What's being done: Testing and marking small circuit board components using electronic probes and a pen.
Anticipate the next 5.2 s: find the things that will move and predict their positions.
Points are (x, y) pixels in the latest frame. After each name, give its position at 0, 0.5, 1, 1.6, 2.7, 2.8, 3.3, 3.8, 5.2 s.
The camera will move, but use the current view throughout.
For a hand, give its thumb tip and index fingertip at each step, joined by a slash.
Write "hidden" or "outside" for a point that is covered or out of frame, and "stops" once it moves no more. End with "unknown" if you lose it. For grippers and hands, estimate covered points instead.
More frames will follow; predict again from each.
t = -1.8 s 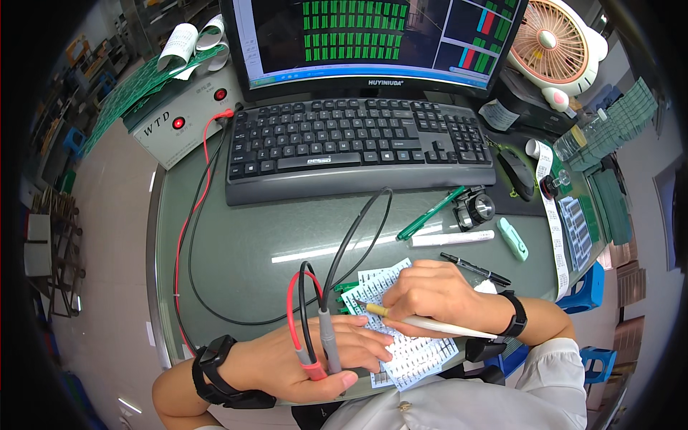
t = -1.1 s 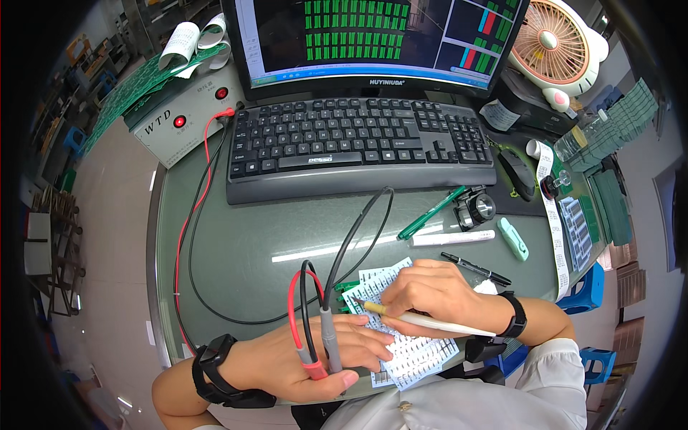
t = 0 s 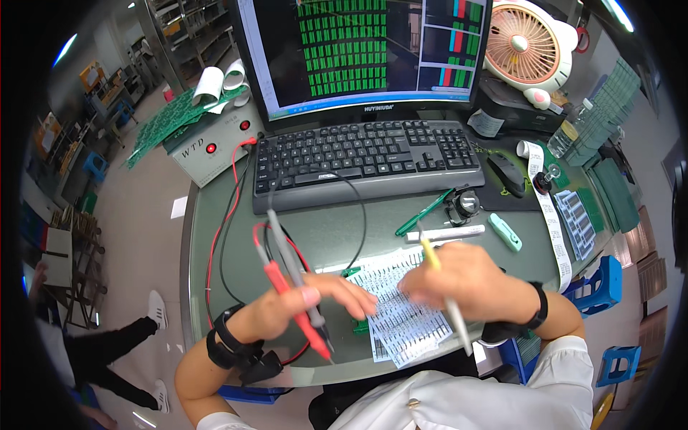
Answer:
red test probe: (298, 310) (259, 242) (240, 242) (275, 254) (377, 288) (378, 286) (378, 284) (383, 284) (383, 280)
gray test probe: (298, 279) (247, 223) (236, 230) (258, 234) (363, 262) (364, 259) (369, 263) (374, 262) (374, 256)
white pen tool with yellow tip: (446, 292) (466, 337) (609, 257) (599, 245) (484, 160) (475, 162) (455, 159) (465, 168) (427, 154)
light blue circuit panel: (400, 312) (418, 315) (596, 225) (592, 215) stops
left hand: (319, 290)/(361, 317) (249, 210)/(291, 227) (229, 211)/(252, 224) (282, 224)/(292, 236) (402, 293)/(395, 280) (402, 293)/(396, 279) (405, 290)/(397, 278) (410, 291)/(406, 278) (407, 289)/(405, 277)
right hand: (414, 318)/(414, 295) (448, 331)/(448, 323) (609, 232)/(605, 231) (599, 216)/(580, 201) (471, 131)/(470, 135) (456, 139)/(456, 139) (445, 138)/(449, 136) (451, 143)/(455, 145) (409, 139)/(408, 135)

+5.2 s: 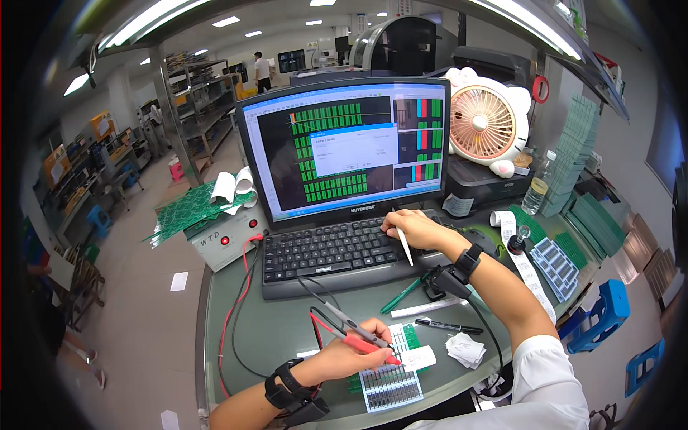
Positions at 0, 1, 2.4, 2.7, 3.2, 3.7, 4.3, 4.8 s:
red test probe: (370, 348) (372, 348) (366, 349) (367, 350) (365, 352) (369, 351) (313, 297) (302, 291)
gray test probe: (361, 330) (362, 329) (355, 329) (356, 331) (355, 334) (358, 333) (299, 283) (297, 278)
white pen tool with yellow tip: (404, 243) (411, 233) (453, 238) (458, 241) (442, 248) (448, 232) (475, 255) (461, 317)
left hand: (390, 354)/(388, 344) (393, 352)/(390, 344) (388, 352)/(385, 343) (389, 354)/(385, 344) (386, 354)/(380, 345) (389, 355)/(386, 344) (318, 281)/(333, 292) (301, 269)/(322, 286)
right hand: (388, 232)/(388, 229) (395, 221)/(397, 214) (442, 222)/(443, 213) (444, 228)/(446, 214) (425, 231)/(427, 232) (440, 215)/(443, 216) (458, 236)/(459, 237) (432, 325)/(428, 299)

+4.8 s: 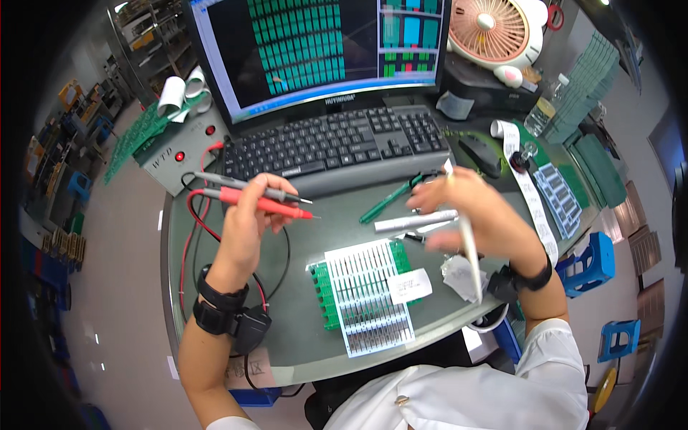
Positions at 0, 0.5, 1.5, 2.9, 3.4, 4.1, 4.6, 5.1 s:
red test probe: (263, 204) (286, 213) (309, 280) (306, 296) (307, 297) (285, 286) (290, 301) (294, 298)
gray test probe: (256, 188) (267, 194) (323, 247) (413, 289) (415, 288) (281, 254) (295, 282) (298, 279)
white pen tool with yellow tip: (468, 242) (423, 353) (448, 320) (427, 321) (428, 324) (426, 303) (422, 294) (421, 301)
light blue circuit panel: (369, 298) (369, 304) (367, 287) (360, 279) (360, 279) (360, 279) (346, 274) (345, 274)
white paper slip: (410, 286) (408, 287) hidden (381, 248) stops
green circuit board: (360, 285) (355, 291) (372, 299) (367, 287) stops
left hand: (260, 175)/(290, 195) (280, 186)/(302, 198) (340, 265)/(335, 295) (342, 306)/(331, 282) (343, 308)/(330, 285) (315, 282)/(322, 296) (316, 288)/(334, 318) (319, 286)/(334, 317)
right hand: (430, 249)/(427, 214) (401, 346)/(390, 329) (361, 279)/(351, 254) (386, 303)/(403, 294) (385, 303)/(404, 293) (398, 308)/(374, 291) (379, 319)/(402, 309) (373, 320)/(398, 313)

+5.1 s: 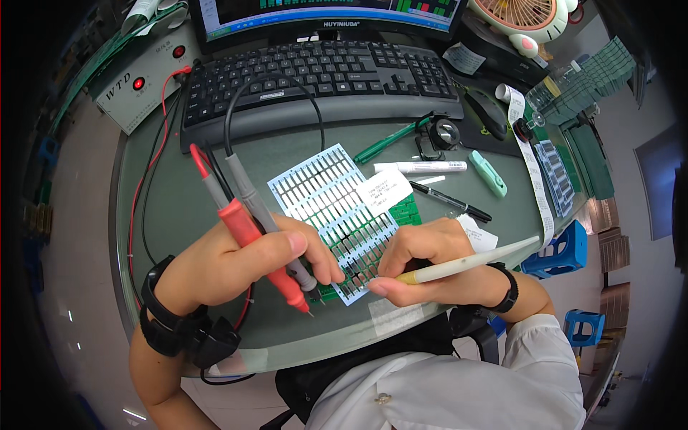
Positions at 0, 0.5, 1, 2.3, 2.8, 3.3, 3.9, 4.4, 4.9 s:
red test probe: (264, 256) hidden hidden (259, 184) stops
gray test probe: (271, 228) hidden hidden (209, 232) (209, 232) hidden hidden hidden hidden
white pen tool with yellow tip: (460, 263) (459, 264) (460, 267) (412, 328) (452, 253) (471, 174) stops
light blue circuit panel: (556, 176) (556, 176) (556, 176) (556, 176) (556, 176) (556, 176) (559, 205) hidden hidden
light blue circuit panel: (337, 223) hidden hidden (350, 318) (322, 318) (301, 295) (310, 270) (205, 247) (245, 160)
stack of light blue circuit panels: (556, 180) (556, 180) (556, 180) (556, 180) (556, 180) (556, 180) (553, 207) (564, 199) (602, 177)
right hand: (370, 287)/(403, 278) (370, 287)/(402, 278) (372, 284)/(403, 277) (390, 331)/(392, 327) (442, 246)/(446, 229) (532, 152)/(540, 127) (541, 241)/(552, 208) (567, 221)/(572, 211) (595, 181)/(595, 164)

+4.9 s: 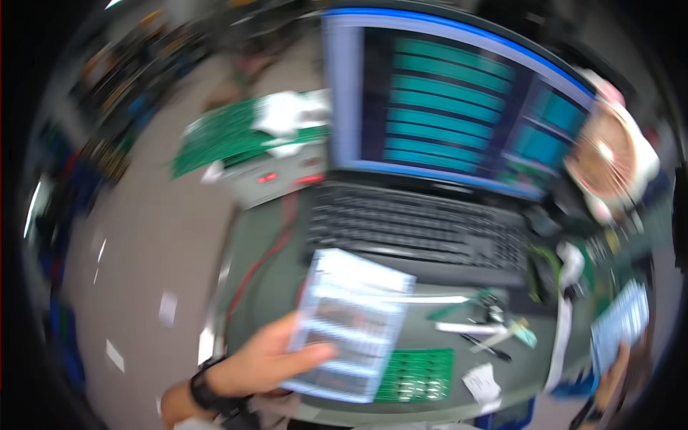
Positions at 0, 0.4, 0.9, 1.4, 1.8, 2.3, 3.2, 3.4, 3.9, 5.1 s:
light blue circuit panel: (347, 326) (194, 349) hidden hidden hidden hidden hidden hidden hidden hidden
stack of light blue circuit panels: (619, 326) (599, 283) (434, 226) (192, 205) (83, 276) hidden hidden hidden hidden hidden
left hand: (329, 355)/(343, 317) (185, 380)/(196, 340) unknown
right hand: (611, 331)/(618, 313) (605, 227)/(600, 204) (463, 211)/(445, 192) (203, 255)/(200, 240) (96, 270)/(105, 259) (88, 390)/(90, 369) unknown

